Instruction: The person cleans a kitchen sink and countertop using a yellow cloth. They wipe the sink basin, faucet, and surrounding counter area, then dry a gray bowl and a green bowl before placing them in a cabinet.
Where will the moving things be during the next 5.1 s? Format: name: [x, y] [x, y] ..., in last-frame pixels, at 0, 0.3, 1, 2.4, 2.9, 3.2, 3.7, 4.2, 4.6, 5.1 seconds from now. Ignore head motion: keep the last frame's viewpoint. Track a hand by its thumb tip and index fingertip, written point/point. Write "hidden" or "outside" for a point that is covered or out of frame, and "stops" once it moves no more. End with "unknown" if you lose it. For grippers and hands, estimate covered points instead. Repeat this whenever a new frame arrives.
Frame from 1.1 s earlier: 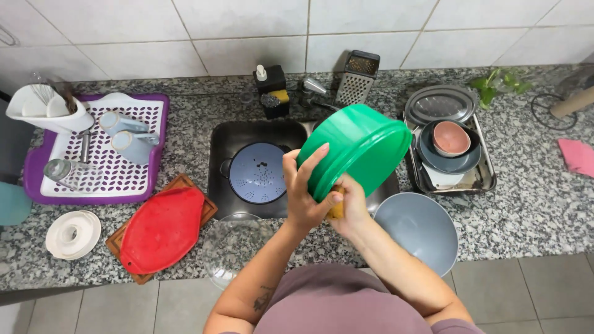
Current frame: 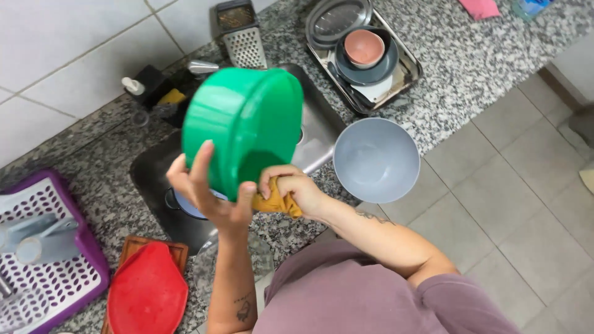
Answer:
green plastic bowl: [243, 130] [303, 119] [554, 178] [430, 291] [346, 306] [304, 314] [296, 264] [284, 243] [271, 230] [275, 282]
gray bowl: [376, 160] [376, 160] [380, 172] [423, 238] [338, 298] [312, 282] [290, 245] [280, 228] [267, 219] hidden
yellow cloth: [277, 199] [348, 216] [537, 233] [457, 301] outside [343, 305] [317, 260] [306, 245] [298, 241] [361, 273]
white cabinet door: hidden hidden hidden [269, 312] outside outside stops
left hand: [259, 180]/[208, 148] [265, 178]/[232, 134] [356, 204]/[347, 200] [332, 323]/[312, 308] outside [295, 328]/[287, 324] [272, 233]/[268, 230] [264, 238]/[264, 235] [257, 230]/[252, 228] [291, 303]/[289, 306]
right hand: [280, 196]/[264, 193] [340, 186]/[334, 179] [552, 208]/[532, 205] [451, 283]/[438, 285] [364, 327]/[360, 332] [334, 298]/[333, 298] [310, 255]/[309, 258] [299, 238]/[298, 242] [291, 235]/[290, 227] [350, 261]/[354, 265]

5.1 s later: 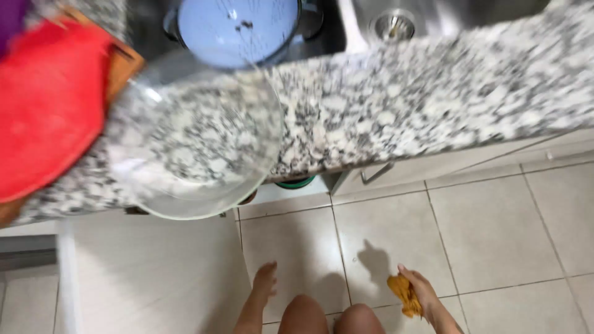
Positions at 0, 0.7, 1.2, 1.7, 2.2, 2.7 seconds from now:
yellow cloth: [405, 294] outside [435, 136] outside outside outside
red plastic cutting board: [46, 107] [46, 107] [46, 107] [170, 110] outside outside
wooden cutting board: [54, 109] [54, 109] [54, 109] [54, 109] [54, 109] [165, 111]
left hand: [275, 261]/[269, 264] outside outside [14, 113]/[13, 124] outside outside
right hand: [399, 265]/[397, 276] outside [499, 36]/[407, 84] outside outside outside

